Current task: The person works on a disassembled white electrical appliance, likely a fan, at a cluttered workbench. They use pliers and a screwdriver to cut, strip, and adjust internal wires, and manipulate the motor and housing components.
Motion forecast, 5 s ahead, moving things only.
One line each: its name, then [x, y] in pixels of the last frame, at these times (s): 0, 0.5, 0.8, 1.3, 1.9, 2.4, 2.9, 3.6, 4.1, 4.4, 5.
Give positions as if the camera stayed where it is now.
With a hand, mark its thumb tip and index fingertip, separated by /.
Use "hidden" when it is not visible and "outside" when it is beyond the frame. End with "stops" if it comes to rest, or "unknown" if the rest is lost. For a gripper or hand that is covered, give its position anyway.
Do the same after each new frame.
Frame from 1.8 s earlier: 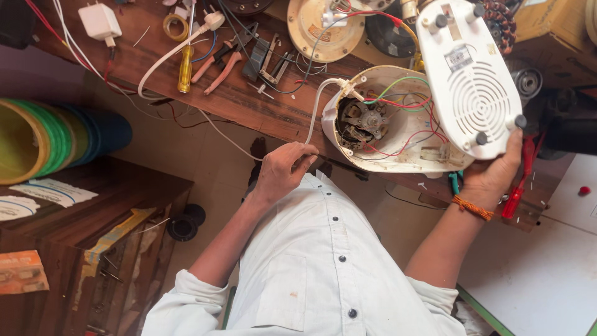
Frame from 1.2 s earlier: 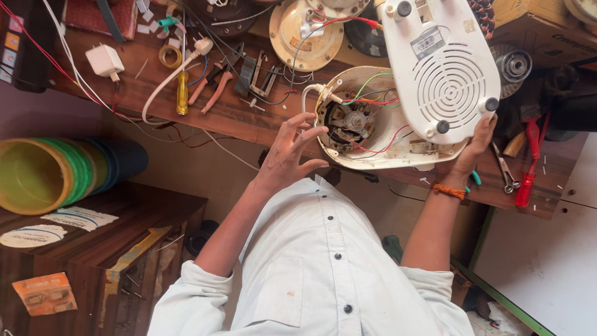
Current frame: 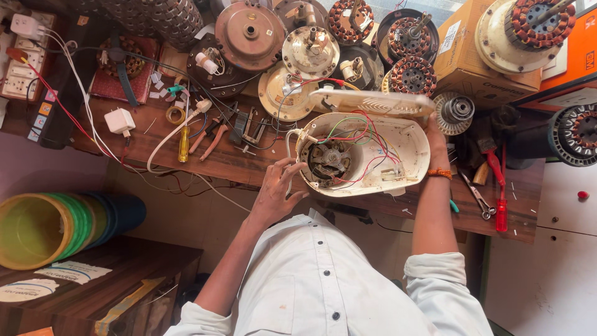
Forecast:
white vented base cover: [373, 103] [390, 130] stops
white appliance housing with motor and wires: [364, 154] [364, 154] [364, 154] [364, 154] [368, 154] [369, 143] [376, 145] [365, 158] [367, 147] [367, 150] [369, 154]
left hand: [306, 197]/[305, 163] [304, 191]/[292, 150] [306, 181]/[297, 159] [262, 181]/[261, 180] [316, 192]/[297, 146] [329, 185]/[300, 134] [326, 188]/[302, 149] [324, 200]/[304, 157] [325, 196]/[302, 159] [323, 200]/[300, 162] [323, 203]/[300, 165]
right hand: [435, 102]/[410, 104] [393, 151]/[381, 147] [387, 163]/[382, 156] [376, 182]/[378, 170] [396, 202]/[408, 190] [397, 190]/[409, 173] [407, 186]/[419, 184] [395, 213]/[406, 214] [397, 196]/[405, 202] [398, 201]/[407, 207] [401, 203]/[407, 209]

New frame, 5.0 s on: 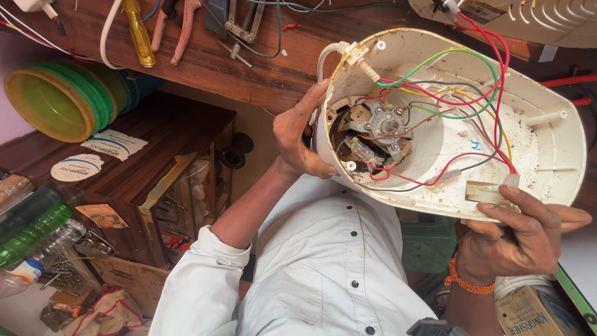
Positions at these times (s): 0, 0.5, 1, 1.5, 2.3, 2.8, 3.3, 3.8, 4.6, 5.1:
white appliance housing with motor and wires: [452, 125] [455, 125] [461, 150] [462, 139] [439, 156] stops
left hand: [341, 172]/[318, 83] [341, 173]/[318, 83] [342, 178]/[322, 111] [350, 163]/[319, 121] [274, 190]/[267, 157] outside unknown
right hand: [473, 222]/[483, 206] [470, 222]/[482, 205] [443, 227]/[458, 214] [441, 214]/[466, 195] [524, 247]/[514, 229] [596, 249]/[570, 220] outside/[584, 214] outside outside outside/[595, 205]

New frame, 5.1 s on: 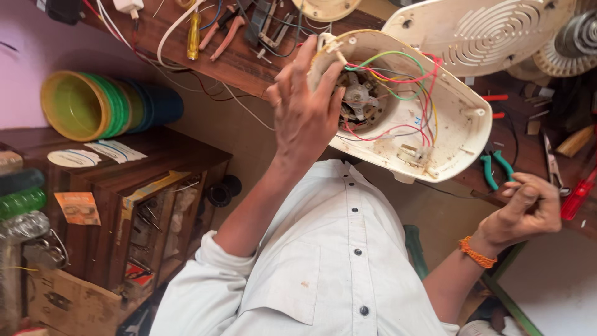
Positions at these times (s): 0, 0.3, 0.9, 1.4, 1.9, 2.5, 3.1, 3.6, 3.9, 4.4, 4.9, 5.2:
left hand: [340, 94]/[340, 69] [353, 121]/[358, 107] [350, 116]/[350, 114] [346, 111]/[360, 107] [350, 112]/[341, 112] [342, 114]/[352, 114] [315, 120]/[322, 113] [338, 148]/[333, 144] [350, 128]/[345, 120] [352, 131]/[334, 131] [346, 129]/[330, 124] [337, 147]/[327, 133]
right hand: [532, 185]/[517, 181] [540, 192]/[524, 185] [508, 204]/[491, 196] [510, 203]/[493, 195] [516, 208]/[500, 204] [520, 209]/[502, 203] [519, 205]/[499, 200] [536, 191]/[516, 185] [538, 201]/[516, 193] [528, 219]/[505, 210] [502, 217]/[483, 207] [409, 146]/[411, 151]

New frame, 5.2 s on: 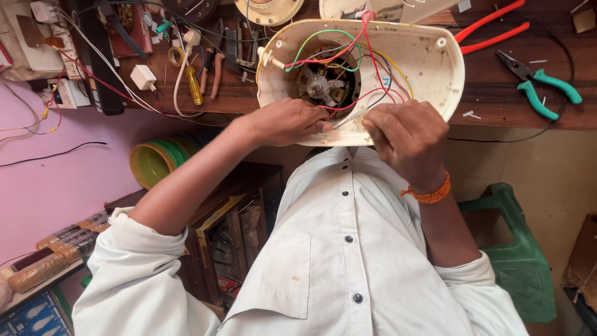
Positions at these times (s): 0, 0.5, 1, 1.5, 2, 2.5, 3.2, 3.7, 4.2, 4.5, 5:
white appliance housing with motor and wires: [360, 82] [354, 77] [353, 77] [347, 68] [352, 69] [357, 98] [323, 66] [295, 51] [320, 75] [315, 74] [329, 87]
left hand: [328, 136]/[319, 125] [327, 168]/[323, 124] [328, 166]/[314, 137] [327, 156]/[314, 115] [305, 134]/[291, 124] [265, 121]/[238, 108] [253, 81]/[255, 67] [260, 77]/[262, 61] unknown
right hand: [375, 115]/[380, 119] [386, 72]/[394, 79] [388, 74]/[398, 83] [385, 67]/[392, 74] [380, 86]/[385, 95] [463, 89]/[473, 77] [419, 148]/[466, 121] [427, 151]/[476, 119] [433, 145]/[454, 124] [541, 117]/[546, 100] [516, 99]/[521, 90]

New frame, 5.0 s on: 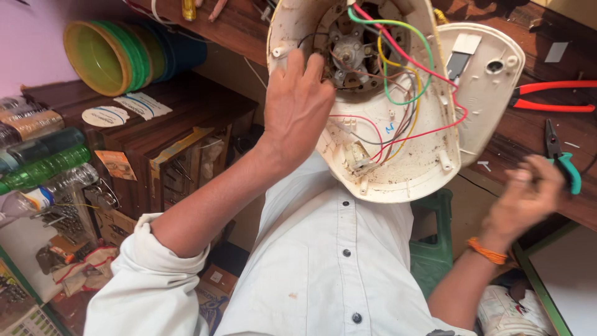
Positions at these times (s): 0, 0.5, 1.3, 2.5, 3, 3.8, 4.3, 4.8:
white appliance housing with motor and wires: [366, 89] [359, 85] [349, 95] [348, 83] [346, 86] [338, 92] [342, 89] [346, 88]
left hand: [314, 98]/[313, 98] [316, 95]/[320, 95] [307, 108]/[308, 106] [310, 110]/[312, 110] [307, 111]/[313, 110] [303, 98]/[295, 98] [286, 91]/[281, 79] [286, 115]/[289, 108]
right hand: [524, 168]/[532, 160] [486, 159]/[479, 153] [435, 144]/[472, 115] [436, 147]/[472, 124] [433, 149]/[465, 125] [394, 153]/[431, 114] [389, 149]/[426, 103] [401, 148]/[434, 105]

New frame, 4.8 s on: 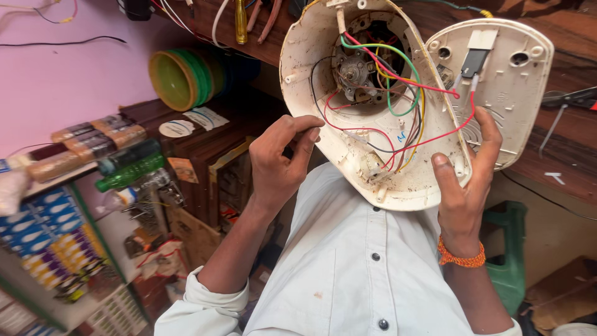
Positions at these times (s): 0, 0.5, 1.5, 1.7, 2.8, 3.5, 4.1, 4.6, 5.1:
white appliance housing with motor and wires: [375, 101] [387, 104] [384, 91] [384, 91] [384, 91] [384, 91] [384, 91] [384, 91] [389, 94]
teal-handled long-nose pliers: outside outside outside outside outside outside [449, 154] [434, 124] [435, 135]
left hand: [316, 129]/[319, 122] [304, 145]/[305, 139] [249, 87]/[252, 86] [245, 68]/[247, 63] [323, 143]/[318, 137] [302, 150]/[299, 146] [289, 134]/[285, 129] [310, 130]/[303, 122] [327, 100]/[313, 79]
right hand: [437, 159]/[475, 113] [464, 143]/[488, 101] outside outside outside outside [491, 193]/[508, 182] [478, 139]/[495, 146] [486, 158]/[495, 171]

